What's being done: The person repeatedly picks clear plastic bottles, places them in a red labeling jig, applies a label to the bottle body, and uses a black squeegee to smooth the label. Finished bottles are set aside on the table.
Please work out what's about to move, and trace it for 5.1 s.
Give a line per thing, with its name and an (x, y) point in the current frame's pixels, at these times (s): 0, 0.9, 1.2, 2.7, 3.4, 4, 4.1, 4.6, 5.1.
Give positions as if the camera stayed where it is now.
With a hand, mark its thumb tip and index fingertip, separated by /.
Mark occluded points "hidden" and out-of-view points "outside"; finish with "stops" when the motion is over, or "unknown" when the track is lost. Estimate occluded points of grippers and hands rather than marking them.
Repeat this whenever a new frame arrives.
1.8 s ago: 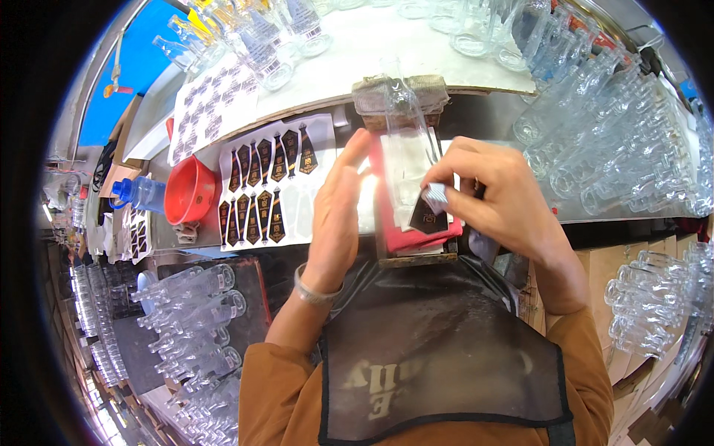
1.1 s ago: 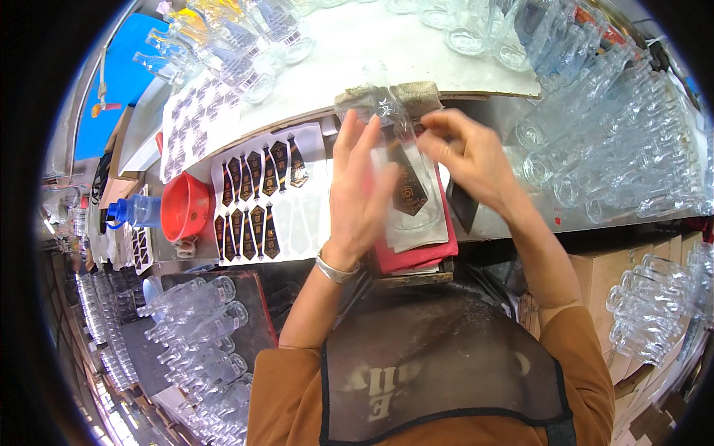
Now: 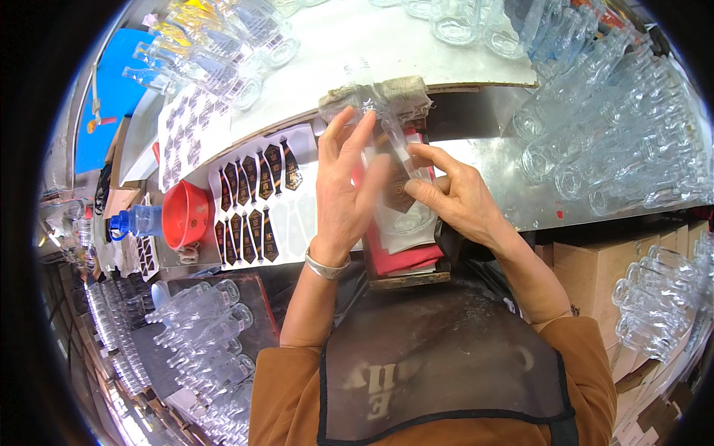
black squeegee: (448, 236) (455, 244) (452, 245) (453, 143) (369, 88) (381, 139) (384, 150) (409, 104) (454, 125)
left hand: (383, 160)/(371, 116) (377, 190)/(359, 147) (383, 194)/(362, 146) (404, 201)/(354, 145) (410, 201)/(356, 145) (413, 237)/(360, 170) (410, 235)/(350, 168) (409, 238)/(358, 168) (370, 101)/(381, 140)
right hand: (410, 186)/(413, 147) (417, 183)/(416, 162) (409, 190)/(413, 161) (463, 128)/(449, 119) (381, 108)/(359, 95) (412, 226)/(392, 222) (410, 154)/(393, 138) (419, 110)/(411, 78) (457, 95)/(437, 92)

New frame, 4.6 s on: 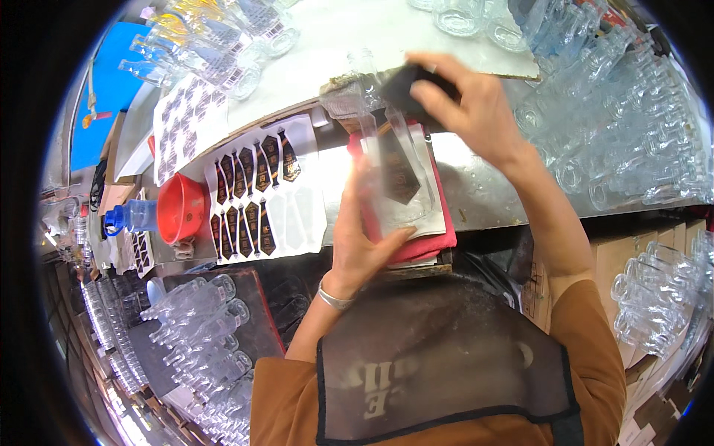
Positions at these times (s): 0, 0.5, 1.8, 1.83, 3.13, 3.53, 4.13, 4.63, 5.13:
clear bottle: (390, 151) (393, 153) (394, 155) (394, 155) (390, 153) (395, 158) (403, 153) (403, 135) (404, 139)
black squeegee: (413, 93) (458, 115) (462, 142) (461, 141) (383, 188) (395, 154) (474, 223) hidden hidden
black tie-shaped label: (397, 173) (395, 172) (400, 166) (401, 165) hidden (402, 171) (405, 158) (408, 147) (410, 152)
barcode label: hidden hidden hidden hidden hidden hidden hidden (181, 151) (195, 141)
left hand: (410, 230)/(359, 158) (372, 90)/(382, 130) (371, 99)/(387, 118) (375, 100)/(385, 119) (356, 177)/(330, 137) (411, 234)/(353, 154) (434, 219)/(366, 138) (290, 155)/(238, 132) (202, 151)/(200, 144)
right hand: (423, 99)/(415, 67) (461, 85)/(440, 82) (447, 98)/(429, 111) (453, 104)/(435, 106) (397, 181)/(378, 171) (410, 149)/(396, 133) (452, 164)/(432, 188) (461, 198)/(459, 170) (442, 214)/(438, 157)

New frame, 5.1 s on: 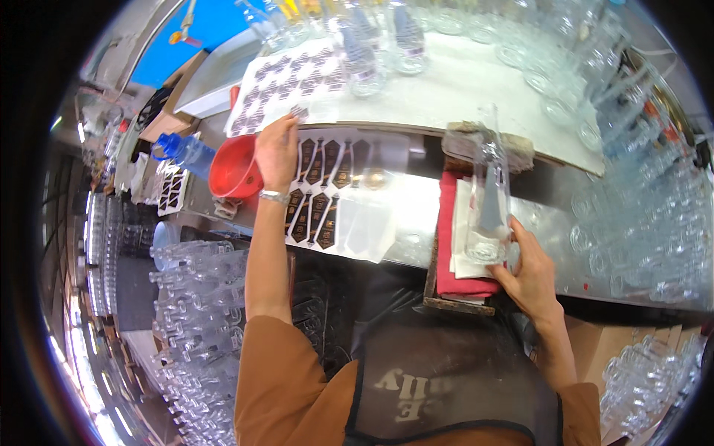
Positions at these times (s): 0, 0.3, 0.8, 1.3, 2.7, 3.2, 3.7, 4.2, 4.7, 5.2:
black squeegee: hidden hidden (512, 295) (504, 277) (507, 279) (502, 281) (532, 235) (529, 233) (505, 199) (473, 212)
barcode label: (298, 113) (400, 157) (500, 214) (491, 210) (494, 214) (493, 213) (499, 218) stops
left hand: (294, 125)/(294, 118) (402, 163)/(399, 133) (480, 226)/(490, 188) (472, 219)/(483, 179) (474, 226)/(484, 182) (479, 227)/(482, 181) (480, 227)/(483, 181) unknown
right hand: (498, 264)/(513, 216) (484, 265)/(505, 219) (498, 255)/(508, 214) (493, 224)/(494, 205) (496, 226)/(495, 203) (491, 229)/(494, 205) (557, 208)/(537, 216) (539, 223)/(529, 209) (509, 197)/(502, 170) (484, 206)/(475, 197)

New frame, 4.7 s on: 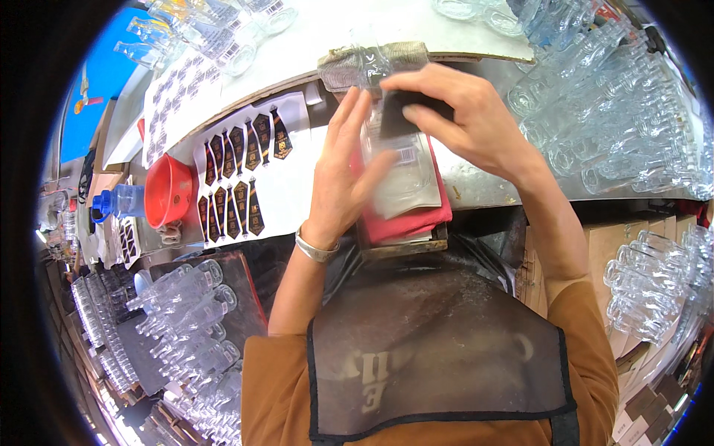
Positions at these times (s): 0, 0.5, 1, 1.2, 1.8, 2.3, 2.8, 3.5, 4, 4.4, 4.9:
clear bottle: (388, 128) (388, 125) (397, 122) (389, 125) (385, 123) (392, 124) (393, 126) (224, 13) (244, 17) (253, 21) (253, 21)
clear bottle: (460, 6) (460, 6) (460, 6) (460, 6) (460, 6) (460, 6) (460, 6) (460, 6) outside outside (387, 116)
black squeegee: (407, 114) (372, 141) (397, 45) (380, 147) (421, 189) (411, 160) (399, 129) (486, 143) outside outside (453, 201)
barcode label: (397, 142) (401, 136) (405, 131) (400, 133) (387, 137) (397, 135) (397, 139) (244, 33) (256, 33) stops
left hand: (390, 154)/(367, 96) (420, 198)/(344, 121) (423, 197)/(333, 121) (412, 198)/(331, 126) (390, 205)/(360, 136) (403, 201)/(355, 132) (329, 81)/(303, 47) unknown
right hand: (412, 110)/(392, 83) (382, 130)/(369, 123) (397, 82)/(392, 78) (396, 141)/(380, 131) (443, 199)/(428, 181) (388, 100)/(384, 84) (416, 127)/(407, 113) (502, 118)/(483, 111) unknown

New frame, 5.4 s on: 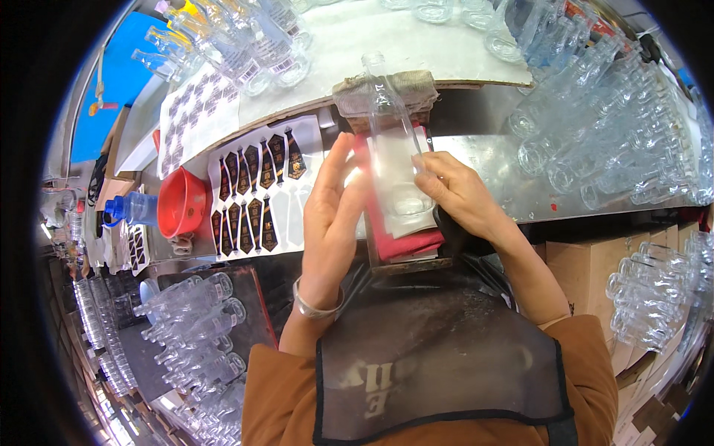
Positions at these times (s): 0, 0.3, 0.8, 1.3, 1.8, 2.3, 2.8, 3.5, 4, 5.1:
black squeegee: (452, 232) (450, 222) (454, 232) (477, 218) (486, 230) (460, 238) (451, 221) (450, 222) (455, 226) (457, 220)
black tie-shaped label: (269, 227) (269, 227) (269, 227) (269, 227) (273, 228) (395, 156) (401, 165) stops
left hand: (359, 173)/(350, 135) (387, 189)/(371, 149) (394, 189)/(369, 149) (297, 231)/(277, 212) (265, 229)/(273, 226) (389, 188)/(390, 180) (393, 166)/(387, 119) (397, 164)/(386, 116) (396, 190)/(364, 139) (386, 169)/(362, 120)
right hand: (417, 180)/(417, 151) (426, 168)/(418, 154) (427, 178)/(417, 168) (463, 165)/(451, 154) (462, 180)/(456, 161) (427, 211)/(423, 175) (413, 170)/(415, 140) (411, 181)/(416, 147) (417, 178)/(414, 153) (418, 171)/(413, 154)

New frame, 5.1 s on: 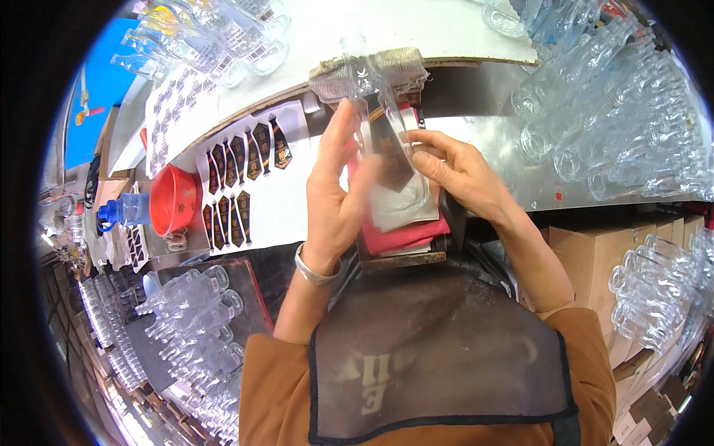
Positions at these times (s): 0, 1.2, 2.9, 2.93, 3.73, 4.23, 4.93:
black squeegee: (453, 212) (423, 100) (428, 137) (428, 137) (425, 80) (409, 69) (394, 153)
left hand: (373, 159)/(345, 105) (385, 150)/(342, 93) (353, 87)/(383, 105) (352, 87)/(383, 104) (342, 80)/(375, 106) (339, 88)/(370, 101) (410, 207)/(351, 143)
right hand: (410, 159)/(405, 138) (430, 89)/(422, 72) (371, 85)/(394, 116) (371, 84)/(395, 116) (427, 62)/(412, 49) (409, 66)/(402, 45) (397, 158)/(380, 149)

